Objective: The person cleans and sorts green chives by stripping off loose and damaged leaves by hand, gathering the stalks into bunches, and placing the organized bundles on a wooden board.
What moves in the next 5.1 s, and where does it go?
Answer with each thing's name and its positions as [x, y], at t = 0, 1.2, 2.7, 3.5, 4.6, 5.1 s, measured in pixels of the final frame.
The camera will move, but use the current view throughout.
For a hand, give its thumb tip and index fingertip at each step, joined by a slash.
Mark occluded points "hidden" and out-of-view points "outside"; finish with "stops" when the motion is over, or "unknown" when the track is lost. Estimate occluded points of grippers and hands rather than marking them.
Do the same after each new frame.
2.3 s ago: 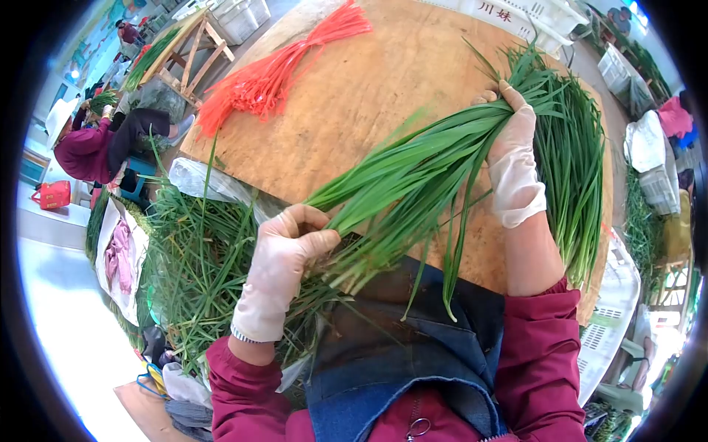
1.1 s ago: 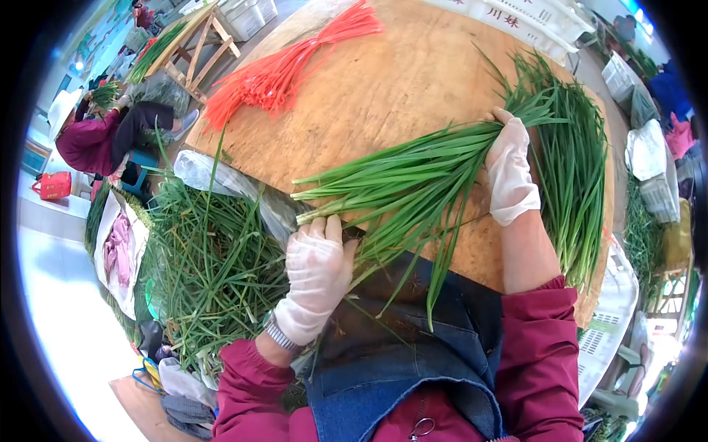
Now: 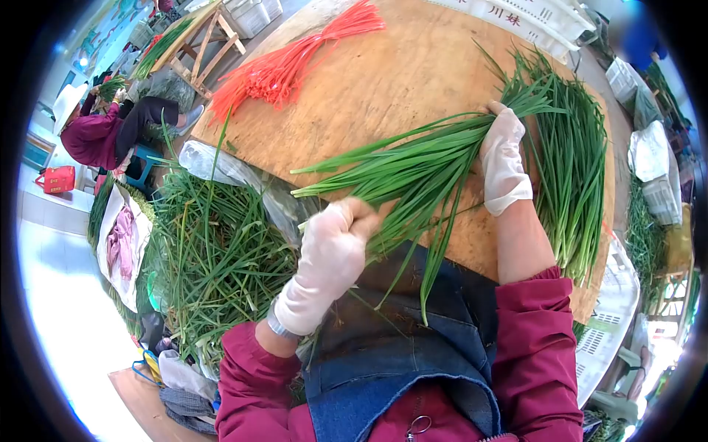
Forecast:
bunch of green chives: [426, 160] [425, 162] [438, 158] [424, 173] [423, 177] [412, 169]
left hand: [372, 217]/[371, 220] [241, 211]/[276, 211] [210, 273]/[217, 257] [356, 256]/[366, 239] [367, 225]/[366, 232] [231, 283]/[222, 270]

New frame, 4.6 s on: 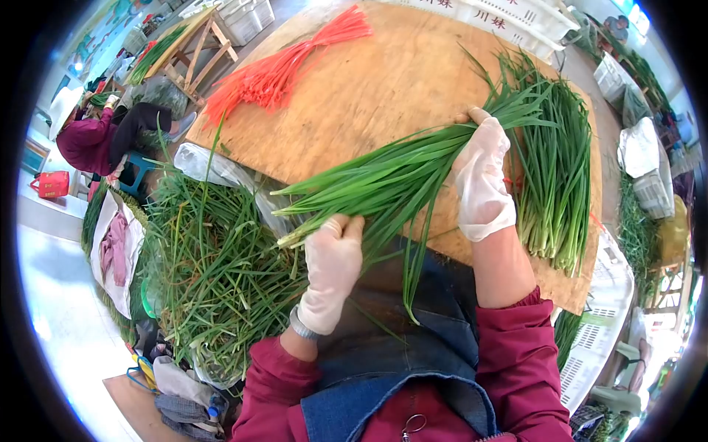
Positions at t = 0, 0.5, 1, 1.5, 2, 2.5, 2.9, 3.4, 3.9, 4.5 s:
bunch of green chives: [409, 171] [400, 168] [401, 172] [404, 173] [405, 176] [391, 184] [405, 187] [400, 176] [401, 169] [415, 181]
left hand: [357, 219]/[356, 227] [224, 279]/[215, 266] [341, 253]/[336, 245] [284, 249]/[284, 244] [300, 260]/[300, 255] [303, 264]/[305, 258] [212, 307]/[207, 297] [309, 231]/[314, 232] [298, 219]/[293, 218] [287, 264]/[276, 252]
right hand: [474, 107]/[467, 117] [469, 104]/[468, 109] [472, 113]/[471, 118] [476, 104]/[476, 110] [482, 98]/[479, 103] [472, 93]/[467, 95] [477, 95]/[473, 99] [475, 92]/[465, 95] [468, 87]/[457, 88] [473, 108]/[472, 114]

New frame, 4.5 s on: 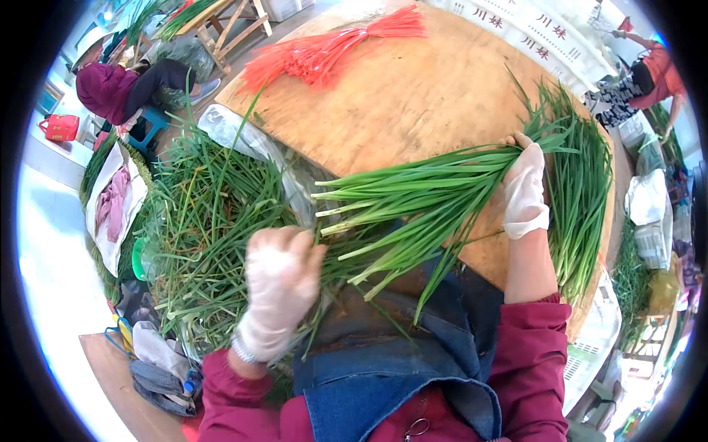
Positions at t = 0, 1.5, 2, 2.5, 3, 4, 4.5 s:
bunch of green chives: [448, 190] [452, 197] [458, 193] [453, 194] [460, 197] [462, 206] [480, 219]
left hand: [319, 252]/[310, 237] [363, 234]/[366, 235] [358, 223]/[362, 225] [202, 283]/[196, 276] [369, 224]/[373, 224] [337, 243]/[333, 224] [380, 294]/[378, 282]
right hand: [516, 132]/[515, 138] [526, 130]/[520, 133] [539, 121]/[528, 121] [532, 126]/[525, 128] [538, 126]/[528, 128] [547, 133]/[537, 130] [560, 142]/[548, 140]

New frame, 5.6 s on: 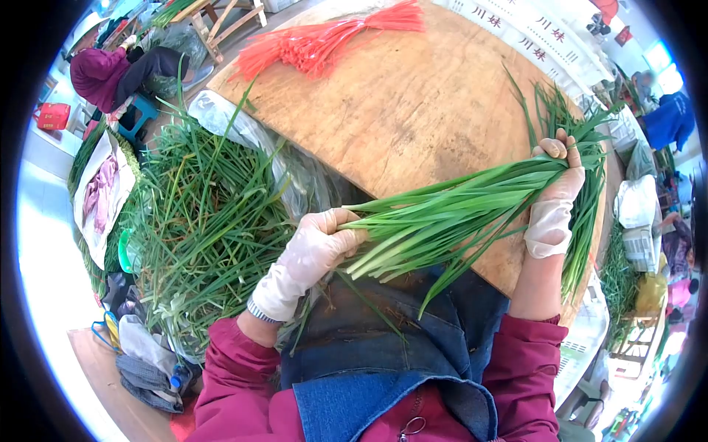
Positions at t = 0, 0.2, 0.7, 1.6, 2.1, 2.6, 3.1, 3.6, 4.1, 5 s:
bunch of green chives: [467, 207] [466, 204] [464, 213] [518, 263] [524, 257] [529, 257] [526, 257] [528, 252] [510, 194] [436, 147]
left hand: [366, 233]/[371, 227] [356, 222]/[360, 222] [340, 231]/[350, 235] [335, 273]/[336, 259] [318, 281]/[322, 276] [410, 259]/[415, 243] [389, 261]/[394, 235] [350, 265]/[358, 257] [402, 258]/[410, 245] [381, 256]/[386, 251]
right hand: [573, 139]/[563, 134] [569, 138]/[559, 134] [581, 153]/[570, 150] [633, 214]/[633, 214] [645, 203]/[647, 198] [661, 198]/[658, 200] [659, 191]/[662, 196] [663, 169]/[668, 178] [630, 83]/[642, 68] [480, 242]/[471, 240]

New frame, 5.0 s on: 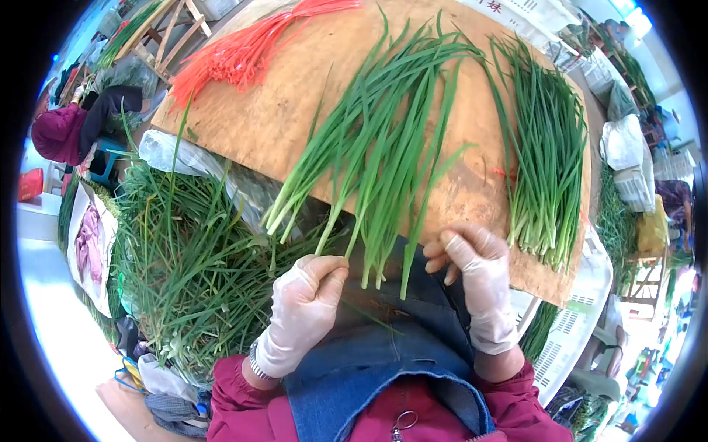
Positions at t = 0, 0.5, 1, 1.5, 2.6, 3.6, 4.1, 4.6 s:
bunch of green chives: [376, 138] [391, 139] [384, 144] [389, 154] [391, 152] [381, 144] [400, 144] [391, 159]
left hand: [338, 269]/[343, 263] [397, 272]/[388, 268] [241, 290]/[236, 303] [377, 276]/[378, 275] [384, 268]/[375, 260] [359, 268]/[360, 257] [303, 237]/[291, 230] [370, 303]/[364, 288]
right hand: [445, 235]/[436, 233] [407, 247]/[401, 252] [431, 249]/[421, 248] [416, 249]/[407, 252] [412, 249]/[405, 244] [358, 237]/[355, 230] [413, 233]/[394, 227] [373, 248]/[362, 241]

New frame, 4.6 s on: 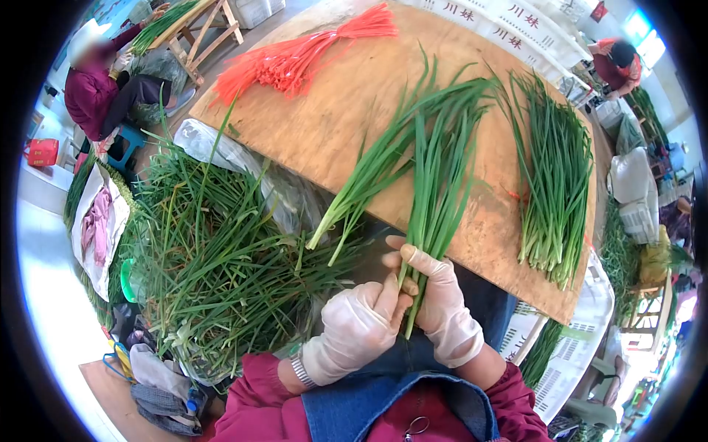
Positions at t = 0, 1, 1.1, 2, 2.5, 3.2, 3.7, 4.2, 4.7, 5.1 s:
bunch of green chives: [431, 171] [427, 176] [430, 177] [451, 187] [455, 189] [461, 194] [481, 202] [477, 193] [488, 187] [388, 189]
left hand: [400, 299]/[398, 283] [363, 266]/[369, 260] [376, 269]/[382, 263] [349, 256]/[352, 248] [391, 301]/[390, 274] [408, 250]/[407, 256] [270, 250]/[277, 257] [410, 288]/[408, 259] [382, 252]/[388, 240] [385, 263]/[382, 263]
right hand: [409, 247]/[396, 243] [393, 241]/[388, 244] [388, 240]/[383, 243] [426, 245]/[417, 241] [419, 248]/[416, 249] [424, 250]/[420, 250] [444, 245]/[436, 248] [445, 245]/[436, 248] [446, 247]/[443, 244] [345, 306]/[341, 302]

